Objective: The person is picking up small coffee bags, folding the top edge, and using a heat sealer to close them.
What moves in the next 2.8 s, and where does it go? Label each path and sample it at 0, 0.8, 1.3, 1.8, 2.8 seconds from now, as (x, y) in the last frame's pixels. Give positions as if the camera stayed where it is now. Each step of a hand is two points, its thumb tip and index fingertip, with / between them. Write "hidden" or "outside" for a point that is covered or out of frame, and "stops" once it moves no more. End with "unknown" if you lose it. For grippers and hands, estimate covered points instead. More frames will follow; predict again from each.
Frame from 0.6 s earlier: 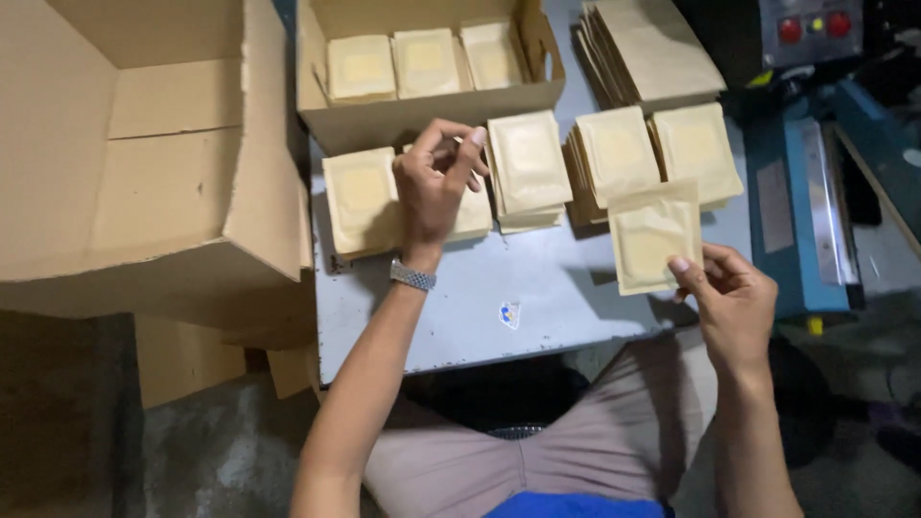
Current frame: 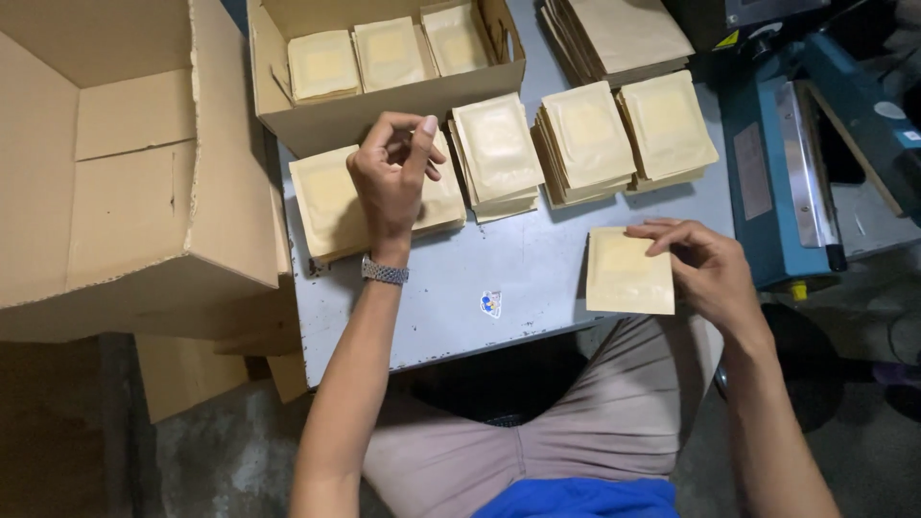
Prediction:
small tan coffee bag: (630, 270) (610, 247) stops
small tan coffee bag: (456, 39) (456, 39) (456, 39) (456, 39) (438, 28)
left hand: (428, 121)/(431, 130) (351, 97)/(363, 109) (349, 109)/(343, 91) (346, 112)/(336, 82) (337, 117)/(325, 85)
right hand: (649, 256)/(650, 251) (596, 287)/(616, 246) (619, 286)/(625, 242) (513, 84)/(516, 63) (448, 39)/(465, 29)

